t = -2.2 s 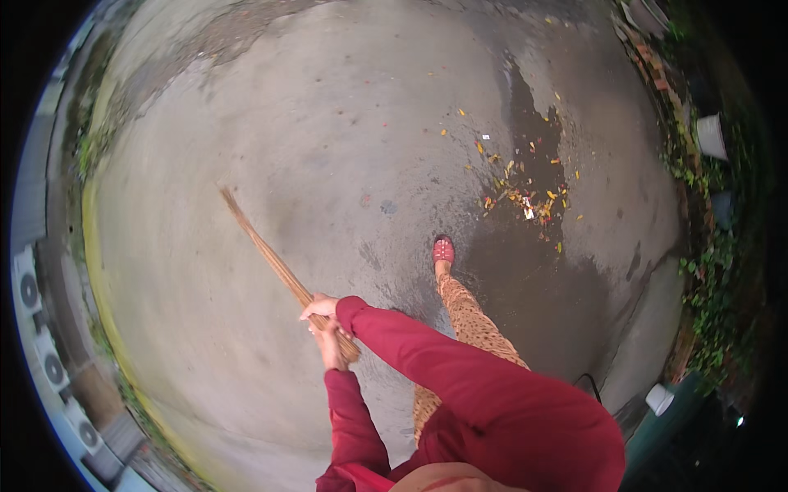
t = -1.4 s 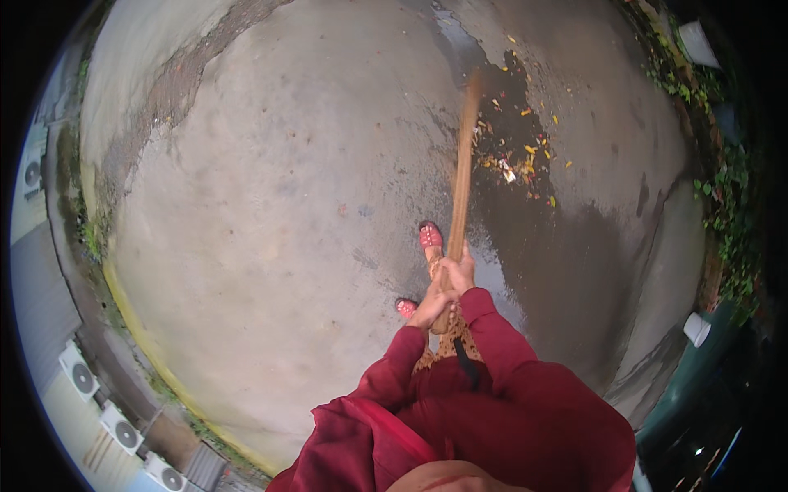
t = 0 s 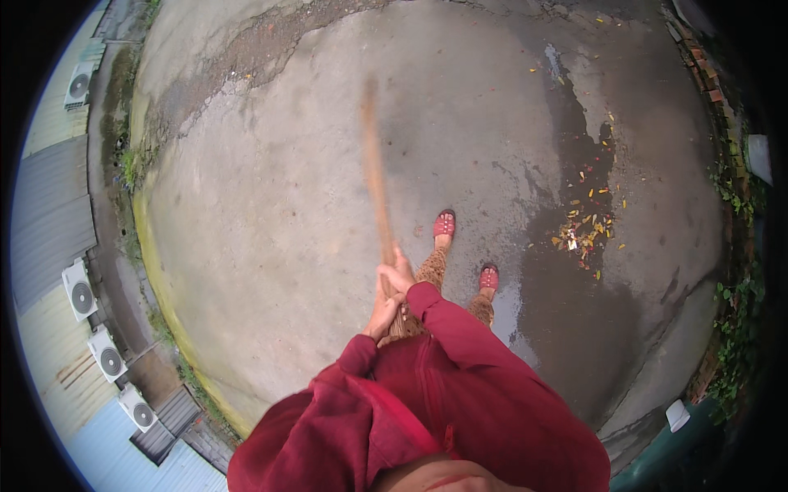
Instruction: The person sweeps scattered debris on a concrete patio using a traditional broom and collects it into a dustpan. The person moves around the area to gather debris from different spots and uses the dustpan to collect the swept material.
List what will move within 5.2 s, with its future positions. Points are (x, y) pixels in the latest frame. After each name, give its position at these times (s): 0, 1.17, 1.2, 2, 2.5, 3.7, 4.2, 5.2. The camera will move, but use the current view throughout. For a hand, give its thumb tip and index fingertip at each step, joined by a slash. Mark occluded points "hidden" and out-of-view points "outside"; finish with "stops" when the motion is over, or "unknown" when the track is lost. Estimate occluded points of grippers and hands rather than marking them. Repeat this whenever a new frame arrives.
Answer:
straw hand broom: (379, 197) (384, 62) (399, 57) (605, 111) (616, 179) (538, 264) (559, 267) (518, 372)
pile of leaves and scraps: (582, 231) (582, 231) (582, 231) (582, 231) (604, 229) (661, 315) stops
left hand: (404, 292)/(391, 269) (410, 104)/(404, 102) (426, 100)/(420, 97) (565, 146)/(560, 124) (579, 188)/(581, 180) (547, 218)/(544, 220) (537, 214)/(537, 216) (594, 76)/(591, 78)
right hand: (383, 265)/(396, 241) (389, 99)/(395, 100) (405, 93)/(410, 95) (566, 126)/(574, 134) (585, 175)/(582, 179) (529, 202)/(517, 207) (543, 207)/(526, 217) (512, 342)/(509, 343)

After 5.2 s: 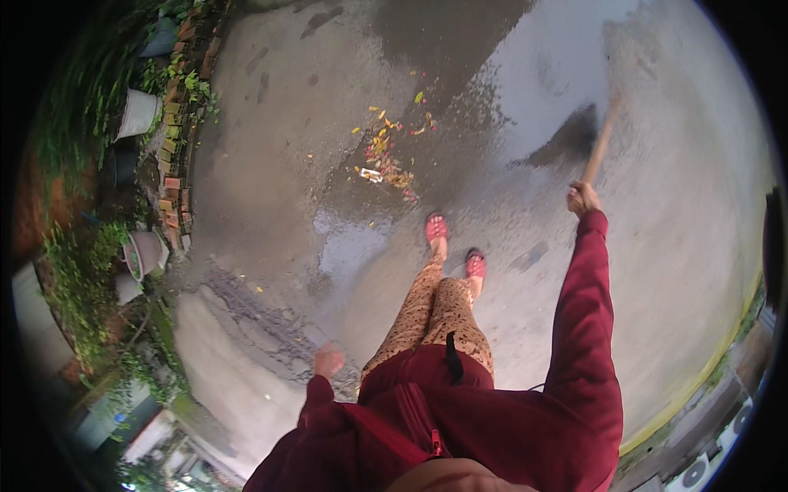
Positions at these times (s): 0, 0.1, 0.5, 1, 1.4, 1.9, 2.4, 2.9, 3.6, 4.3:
straw hand broom: (598, 150) (565, 155) (438, 198) (606, 96) (549, 59) (478, 32) outside (394, 27) outside outside
left hand: (339, 345)/(339, 335) (348, 359)/(348, 351) (362, 303)/(364, 290) (360, 287)/(362, 279) (366, 281)/(367, 269) (386, 196)/(386, 186) (397, 271)/(392, 264) (397, 158)/(393, 152) (394, 163)/(391, 164) (384, 55)/(377, 58)
right hand: (578, 190)/(581, 195) (542, 205)/(546, 206) (481, 286)/(488, 275) (602, 190)/(603, 181) (544, 119)/(551, 117) (560, 94)/(550, 91) (523, 10)/(526, 13) (484, 42)/(483, 46) outside outside

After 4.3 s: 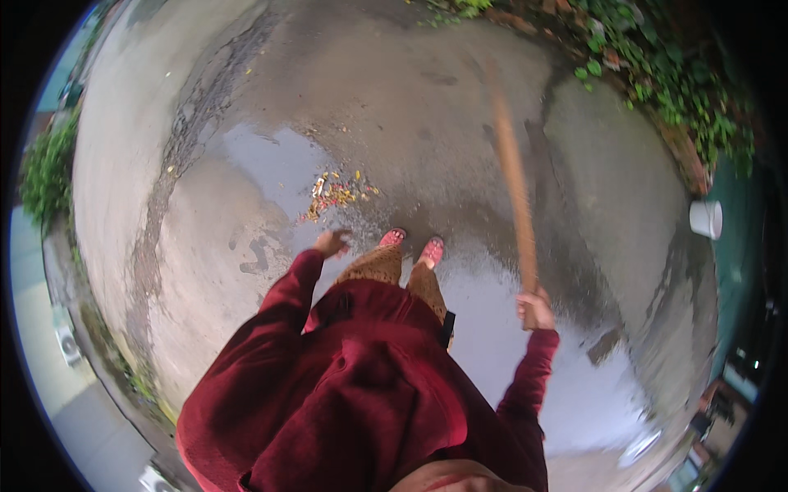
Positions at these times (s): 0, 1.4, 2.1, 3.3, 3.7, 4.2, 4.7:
straw hand broom: (517, 197) (406, 18) (338, 40) (401, 3) (349, 12) outside outside
left hand: (344, 243)/(350, 232) (334, 232)/(333, 224) (319, 155)/(317, 149) (315, 130)/(316, 126) (267, 104)/(271, 104) (262, 96)/(267, 94) (260, 100)/(265, 97)
right hand: (519, 294)/(522, 283) (435, 55)/(439, 56) (390, 54)/(392, 56) (411, 34)/(413, 35) (370, 31)/(378, 33) outside outside

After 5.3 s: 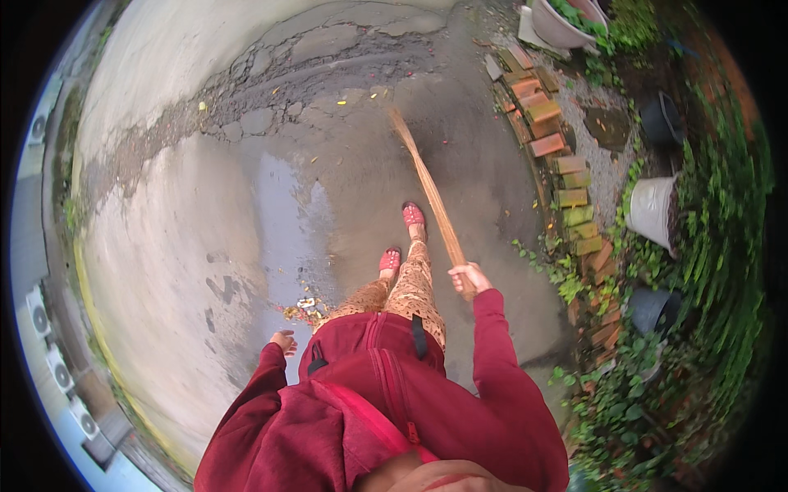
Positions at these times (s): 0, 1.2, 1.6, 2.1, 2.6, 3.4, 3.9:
straw hand broom: (431, 193) (418, 83) (421, 88) (422, 51) (371, 85) (304, 84) (288, 32)
left hand: (292, 337)/(294, 328) (353, 288)/(351, 273) (374, 359)/(373, 348) (350, 320)/(347, 307) (367, 312)/(365, 303) (341, 252)/(339, 245) (382, 197)/(379, 193)
right hand: (452, 269)/(455, 269) (478, 140)/(475, 133) (467, 141)/(469, 141) (449, 99)/(450, 100) (458, 110)/(454, 105) (373, 83)/(372, 79) (341, 32)/(341, 30)

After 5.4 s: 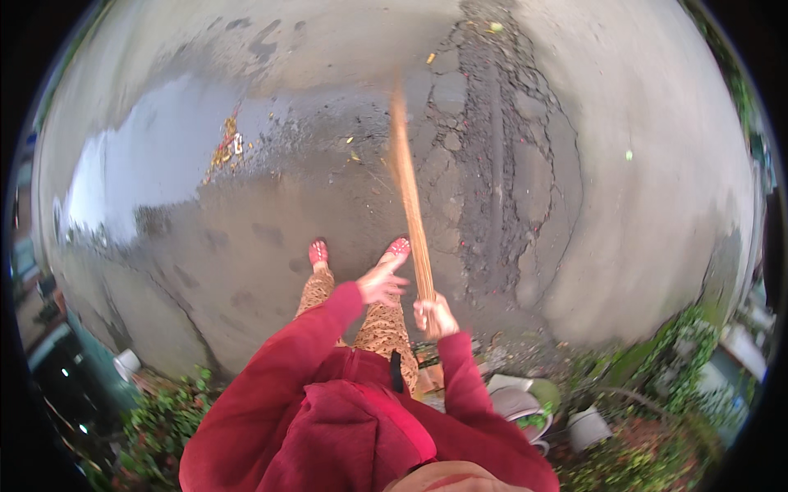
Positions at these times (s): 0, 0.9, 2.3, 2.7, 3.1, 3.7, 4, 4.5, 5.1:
straw hand broom: (411, 209) (281, 208) (279, 220) (260, 193) (312, 173) (361, 122) (399, 91) (405, 88) (468, 8)
left hand: (401, 262)/(398, 265) (286, 263)/(281, 235) (276, 262)/(278, 244) (271, 244)/(263, 221) (329, 236)/(314, 211) (362, 162)/(363, 154) (425, 138)/(410, 138) (262, 207)/(264, 205) (309, 124)/(313, 119)
right hand: (418, 304)/(420, 295) (257, 294)/(260, 294) (248, 285)/(249, 285) (249, 280)/(250, 283) (302, 279)/(303, 281) (333, 196)/(335, 197) (422, 180)/(427, 175) (399, 166)/(402, 166) (475, 82)/(482, 85)

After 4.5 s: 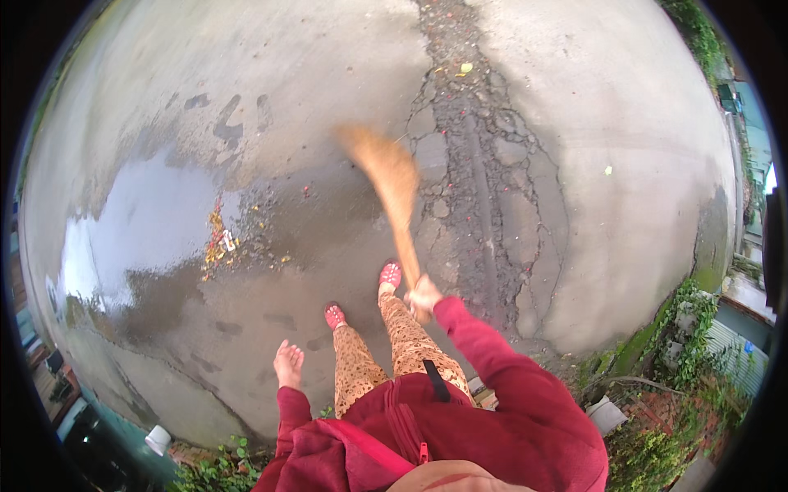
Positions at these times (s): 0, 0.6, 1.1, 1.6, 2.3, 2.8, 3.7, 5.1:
straw hand broom: (396, 203) (466, 137) (563, 89) (532, 76) (520, 84) (506, 81) (469, 92) outside
broad yellow-green leaf: (465, 68) (465, 68) (465, 68) (465, 68) (465, 68) (415, 66) (361, 82) (361, 82)
left hand: (291, 345)/(289, 338) (310, 259)/(311, 249) (288, 272)/(288, 272) (313, 135)/(311, 126) (326, 223)/(324, 216) (358, 170)/(356, 159) (379, 149)/(379, 146) (394, 171)/(387, 164)
right hand: (408, 292)/(410, 289) (480, 243)/(486, 242) (539, 123)/(538, 125) (597, 146)/(593, 144) (591, 158)/(584, 154) (551, 142)/(549, 143) (547, 145)/(541, 146) (536, 51)/(542, 50)

